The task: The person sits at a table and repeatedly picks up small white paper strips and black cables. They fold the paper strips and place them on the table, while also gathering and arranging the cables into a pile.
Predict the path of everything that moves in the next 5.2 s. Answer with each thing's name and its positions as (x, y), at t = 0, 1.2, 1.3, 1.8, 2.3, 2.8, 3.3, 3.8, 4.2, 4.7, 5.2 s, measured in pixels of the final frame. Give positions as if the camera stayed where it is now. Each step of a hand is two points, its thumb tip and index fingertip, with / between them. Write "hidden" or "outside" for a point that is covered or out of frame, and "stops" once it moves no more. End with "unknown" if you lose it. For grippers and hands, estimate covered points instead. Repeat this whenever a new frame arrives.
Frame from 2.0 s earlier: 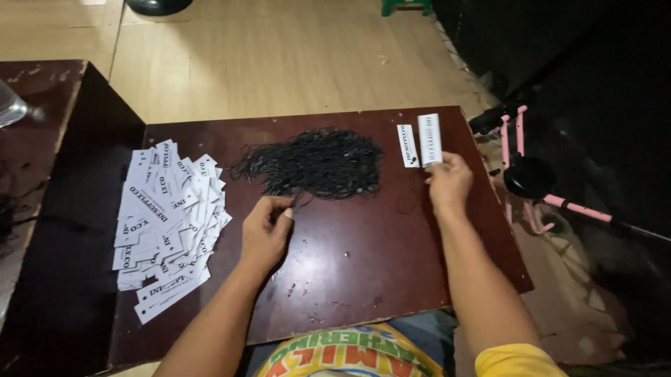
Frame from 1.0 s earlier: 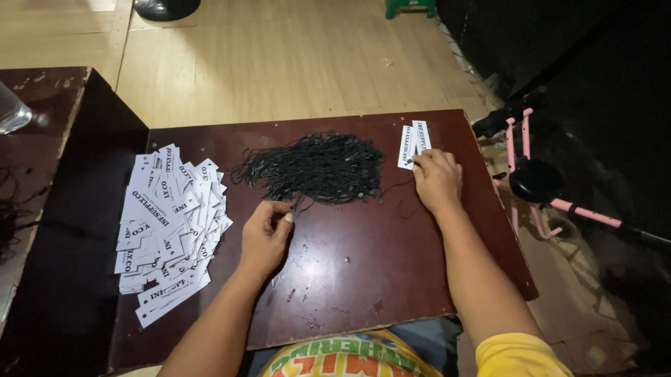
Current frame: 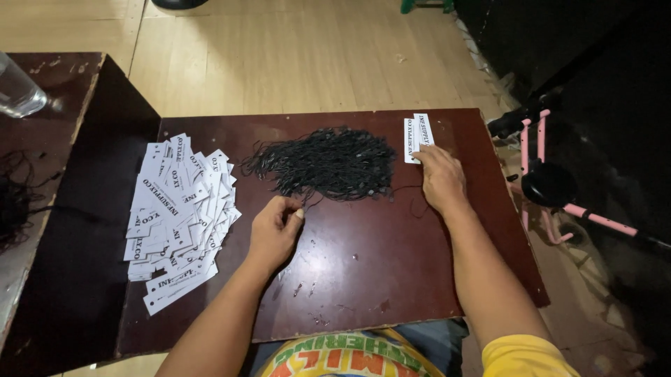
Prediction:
thin black tag string: hidden hidden hidden hidden hidden (395, 197) (372, 181) (343, 209) (328, 227) (313, 218) (310, 222)
left hand: (298, 215)/(298, 209) (298, 213)/(298, 207) (298, 213)/(298, 208) (298, 213)/(299, 209) (336, 226)/(335, 219) (390, 203)/(393, 174) (329, 165)/(326, 164) (305, 206)/(306, 200) (331, 227)/(324, 194) (310, 214)/(312, 207) (314, 218)/(313, 198)
right hand: (426, 163)/(414, 156) (397, 195)/(399, 191) (392, 200)/(395, 195) (405, 194)/(409, 196) (413, 183)/(404, 173) (400, 191)/(400, 181) (412, 186)/(405, 176) (385, 205)/(377, 202) (324, 236)/(309, 213) (315, 218)/(315, 224) (308, 228)/(308, 222)

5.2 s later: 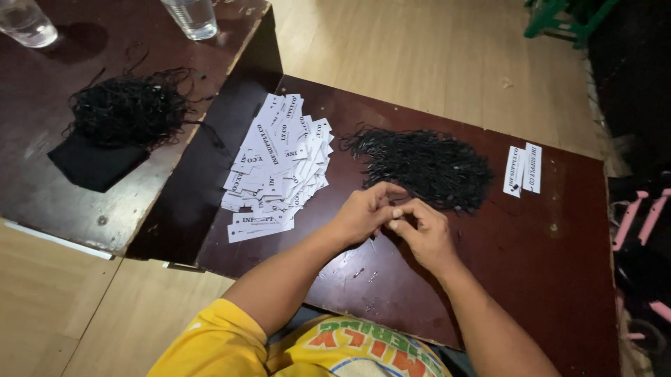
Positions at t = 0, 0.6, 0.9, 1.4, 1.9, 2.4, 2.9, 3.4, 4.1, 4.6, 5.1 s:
white printed paper tag: (268, 143) (268, 143) (269, 141) (271, 138) (273, 134) (266, 137) (352, 166) (388, 201) (394, 225) (385, 240) (381, 238)
thin black tag string: (393, 215) (396, 217) (395, 214) (394, 215) (394, 215) (394, 214) (403, 211) (404, 209) (405, 206) (396, 213) (394, 213)
left hand: (398, 212)/(403, 194) (348, 166)/(347, 156) (295, 155)/(286, 145) (289, 162)/(263, 153) (282, 156)/(259, 148) (280, 150)/(270, 148) (335, 186)/(339, 172) (375, 188)/(379, 176) (400, 215)/(404, 198) (391, 210)/(396, 209) (389, 207)/(392, 212)
right hand: (391, 220)/(393, 214) (398, 213)/(395, 215) (396, 214)/(393, 215) (394, 214)/(391, 215) (394, 216)/(391, 217) (397, 215)/(394, 217) (407, 208)/(402, 213) (404, 209)/(400, 209) (413, 203)/(411, 209) (403, 212)/(403, 218) (400, 215)/(400, 211)

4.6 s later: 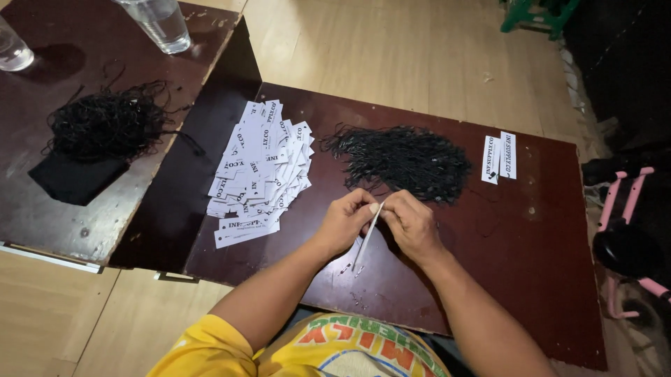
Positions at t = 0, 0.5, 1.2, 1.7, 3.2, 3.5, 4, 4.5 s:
white printed paper tag: (368, 236) (364, 233) (408, 160) (423, 154) (524, 160) stops
thin black tag string: (380, 209) (377, 209) (374, 187) (389, 190) (483, 202) (483, 202) hidden hidden
left hand: (374, 206)/(378, 205) (371, 203)/(374, 208) (330, 170)/(327, 175) (347, 184)/(348, 188) (373, 215)/(378, 211) (362, 199)/(368, 197) (363, 203)/(367, 201) (365, 204)/(369, 201)
right hand: (383, 206)/(383, 213) (382, 211)/(381, 207) (420, 184)/(421, 184) (434, 180)/(435, 180) (517, 188)/(526, 182) (505, 182)/(506, 176) (444, 207)/(441, 203) (438, 198)/(440, 201)

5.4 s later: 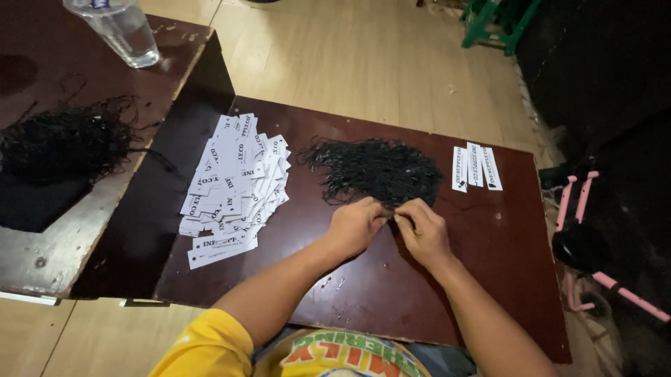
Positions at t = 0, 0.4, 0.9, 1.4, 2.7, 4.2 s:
thin black tag string: (389, 213) (386, 207) (388, 197) (391, 214) (390, 227) (361, 237)
left hand: (386, 220)/(383, 217) (362, 197)/(361, 195) (343, 179)/(347, 175) (371, 209)/(375, 200) (384, 225)/(381, 222) (235, 170)/(227, 175)
right hand: (398, 215)/(397, 212) (417, 207)/(412, 202) (439, 203)/(434, 200) (418, 209)/(424, 205) (394, 232)/(401, 220) (365, 237)/(363, 239)

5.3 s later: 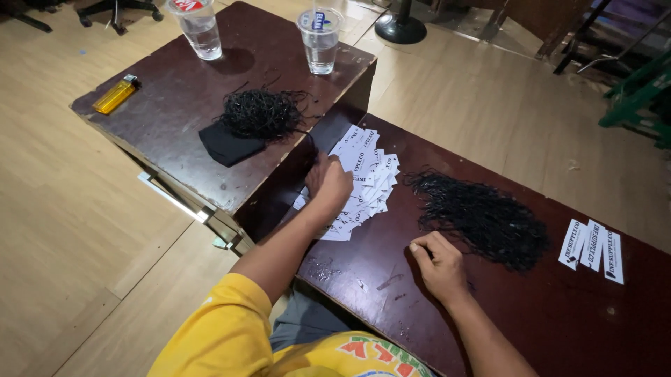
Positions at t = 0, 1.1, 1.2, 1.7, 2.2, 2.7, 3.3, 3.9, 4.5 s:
white printed paper tag: (342, 155) (368, 160) (375, 166) (429, 208) (468, 237) (467, 251) (457, 261) (445, 263) (489, 219)
thin black tag string: (411, 245) (414, 242) (417, 239) (441, 229) (484, 240) (487, 239) (471, 241) (463, 241) (465, 230)
left hand: (349, 174)/(334, 164) (364, 189)/(366, 168) (370, 196)/(368, 170) (409, 202)/(410, 205) (472, 238)/(482, 233) (467, 253)/(484, 238) (465, 243)/(469, 245) (465, 239)/(464, 249) (442, 203)/(436, 210)
right hand: (414, 244)/(410, 246) (417, 240)/(414, 242) (420, 238)/(417, 239) (444, 230)/(441, 230) (483, 240)/(481, 242) (489, 238)/(490, 242) (478, 242)/(477, 244) (469, 247)/(469, 236) (499, 239)/(504, 239)

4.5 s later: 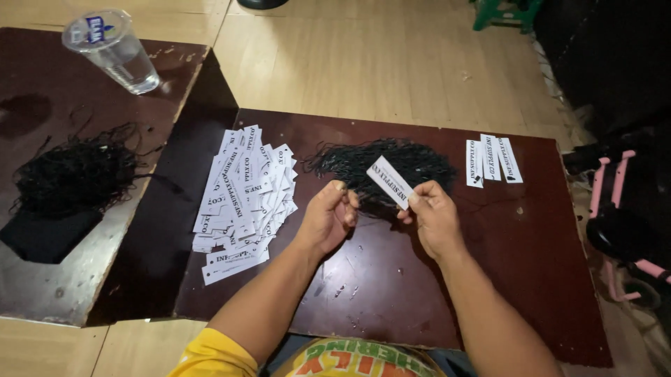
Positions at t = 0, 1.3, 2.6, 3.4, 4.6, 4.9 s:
white printed paper tag: (392, 183) (427, 165) (515, 171) stops
thin black tag string: (375, 202) (404, 210) (468, 210) hidden hidden hidden
left hand: (344, 186)/(341, 195) (380, 233)/(375, 232) (379, 230)/(381, 227) (372, 216)/(375, 212) stops
right hand: (410, 196)/(414, 194) (435, 186)/(436, 187) (521, 189)/(525, 184) (452, 192)/(449, 185) (426, 215)/(429, 216) (424, 212)/(427, 213)

